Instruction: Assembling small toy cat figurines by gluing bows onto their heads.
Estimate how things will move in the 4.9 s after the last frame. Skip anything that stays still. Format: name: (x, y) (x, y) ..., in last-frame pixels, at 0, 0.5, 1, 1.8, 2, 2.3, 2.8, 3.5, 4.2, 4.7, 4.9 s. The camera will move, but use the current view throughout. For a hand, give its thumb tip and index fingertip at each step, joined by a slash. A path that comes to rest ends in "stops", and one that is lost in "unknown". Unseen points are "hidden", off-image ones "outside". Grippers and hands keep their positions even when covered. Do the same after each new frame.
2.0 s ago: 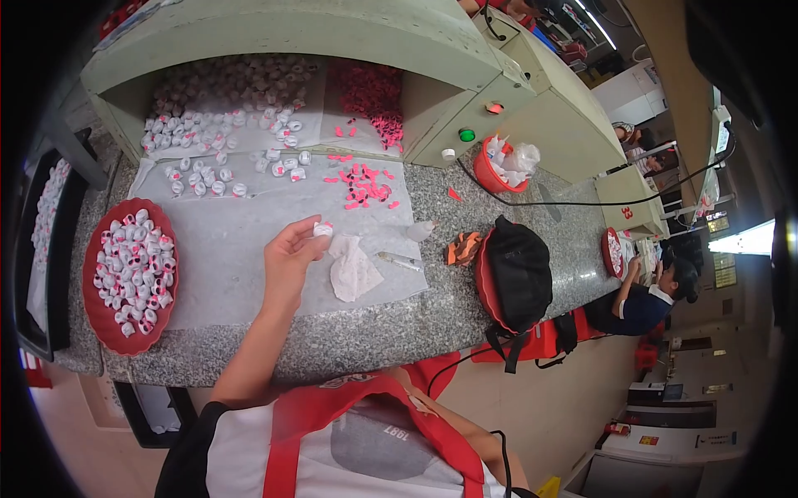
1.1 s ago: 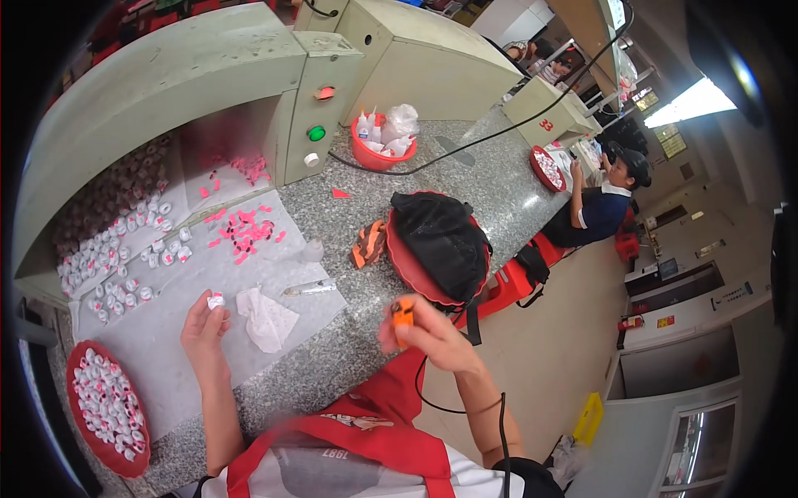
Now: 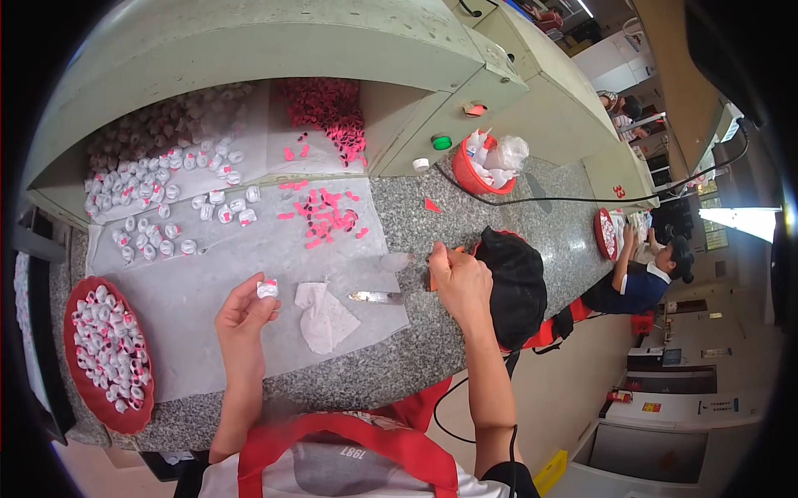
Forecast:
white cat figurine: (267, 289) (266, 289) (266, 290) (262, 284) (267, 278) (273, 271) (267, 268) (301, 289) (304, 299) stops
translucent glue bottle: (394, 263) (394, 263) (394, 263) (394, 263) (394, 263) (394, 263) (394, 263) (395, 255) (377, 350) (377, 357) (374, 357)
small orange object: (433, 279) (432, 278) (432, 279) (406, 386) (400, 410) hidden hidden hidden hidden hidden hidden
right hand: (441, 245)/(446, 268) (439, 244)/(444, 268) (439, 245)/(443, 270) (433, 274)/(435, 294) (404, 412)/(399, 414) (364, 412)/(360, 395) (366, 418)/(367, 413) (382, 259)/(391, 241) (359, 348)/(370, 321) (357, 350)/(365, 331) (358, 354)/(362, 335)

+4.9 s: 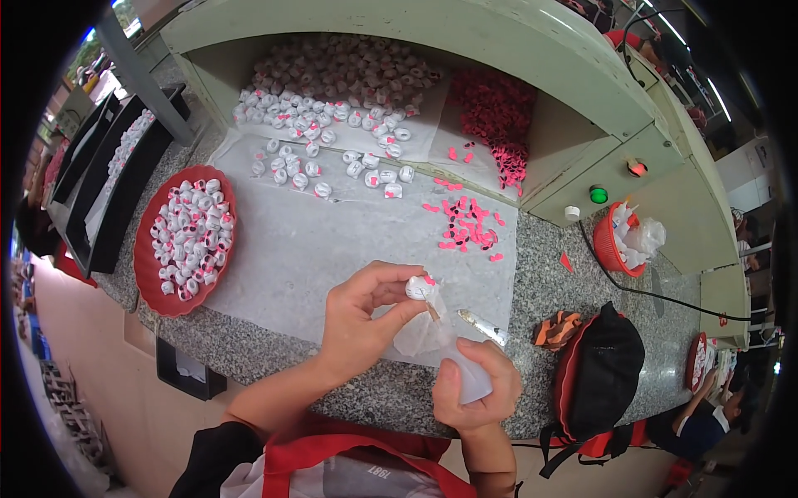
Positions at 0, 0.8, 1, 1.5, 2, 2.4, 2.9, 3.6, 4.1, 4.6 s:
translucent glue bottle: (465, 372) (464, 375) (465, 377) (483, 372) (480, 372) (481, 373) (503, 296) (494, 285) (492, 320) (472, 323)
small pink bow piece: hidden hidden hidden hidden hidden hidden hidden (467, 280) (435, 308) (422, 307)
left hand: (418, 304)/(417, 269) (419, 305)/(420, 272) (419, 305)/(421, 272) (417, 303)/(418, 267) (419, 306)/(421, 272) (418, 303)/(420, 267) (402, 293)/(409, 269) (413, 302)/(414, 275) (411, 304)/(410, 277) (413, 313)/(418, 283)
right hand: (448, 363)/(466, 343) (448, 363)/(463, 343) (444, 361)/(461, 342) (461, 358)/(482, 338) (459, 358)/(478, 338) (459, 360)/(480, 339) (498, 296)/(500, 282) (470, 288)/(475, 285) (451, 310)/(451, 299) (432, 309)/(443, 302)

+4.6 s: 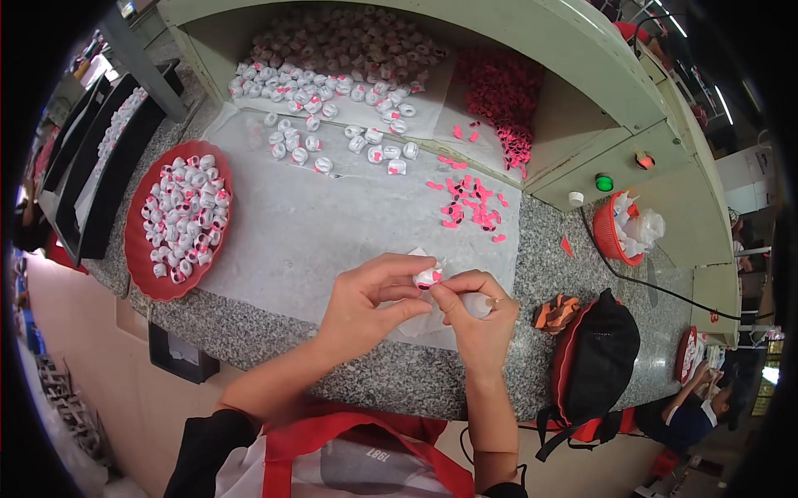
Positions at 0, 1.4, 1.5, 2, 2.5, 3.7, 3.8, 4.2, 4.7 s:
white cat figurine: (428, 278) (429, 294) (429, 292) (312, 222) hidden hidden hidden hidden hidden
white cat figurine: (323, 164) (323, 164) (323, 164) (323, 164) (303, 143) (415, 269) stops
translucent glue bottle: (476, 304) (479, 301) (478, 301) (464, 292) (465, 296) (477, 344) (475, 346) (472, 348) (482, 350)
left hand: (417, 292)/(423, 262) (418, 305)/(419, 277) (418, 303)/(420, 279) (304, 240)/(303, 222) (316, 172)/(327, 154) (411, 285)/(415, 242) stops
right hand: (436, 289)/(446, 282) (435, 303)/(443, 286) (435, 300)/(442, 284) (425, 281)/(427, 272) (432, 284)/(440, 269) (455, 334)/(477, 313) (454, 334)/(477, 314) (451, 337)/(473, 317) (460, 338)/(481, 318)

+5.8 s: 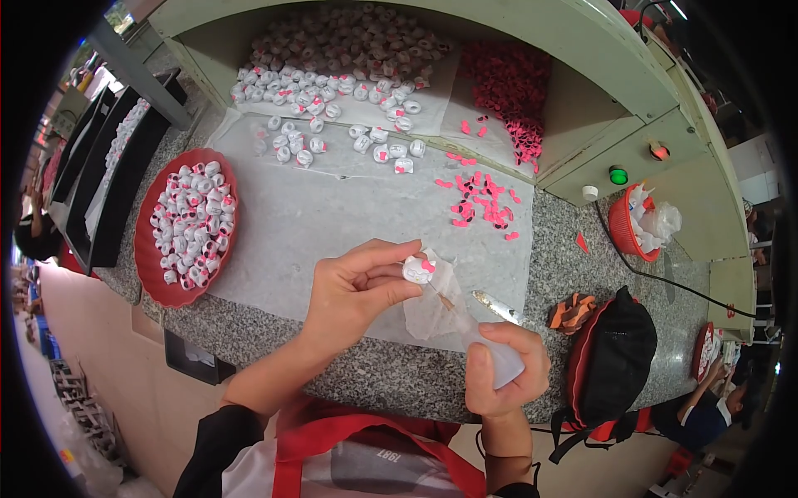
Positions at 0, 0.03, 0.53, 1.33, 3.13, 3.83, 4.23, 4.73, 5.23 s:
white cat figurine: (418, 269) (418, 269) (416, 257) (428, 268) (429, 273) (395, 314) (332, 279) hidden hidden
white cat figurine: (304, 158) (304, 158) (304, 158) (304, 158) (304, 158) (304, 158) (304, 158) (296, 151) (415, 268)
translucent glue bottle: (497, 359) (497, 359) (486, 229) (524, 289) (482, 283) (454, 311) (436, 312) (465, 298) (496, 326)
small pink bow piece: hidden hidden (467, 224) (471, 274) hidden hidden hidden hidden hidden
right hand: (471, 345)/(494, 324) (471, 345)/(492, 325) (474, 234)/(479, 221) (476, 282)/(479, 272) (440, 277)/(442, 270) (405, 316)/(409, 294) (395, 305)/(401, 291) (426, 287)/(439, 263) (482, 324)/(499, 294)

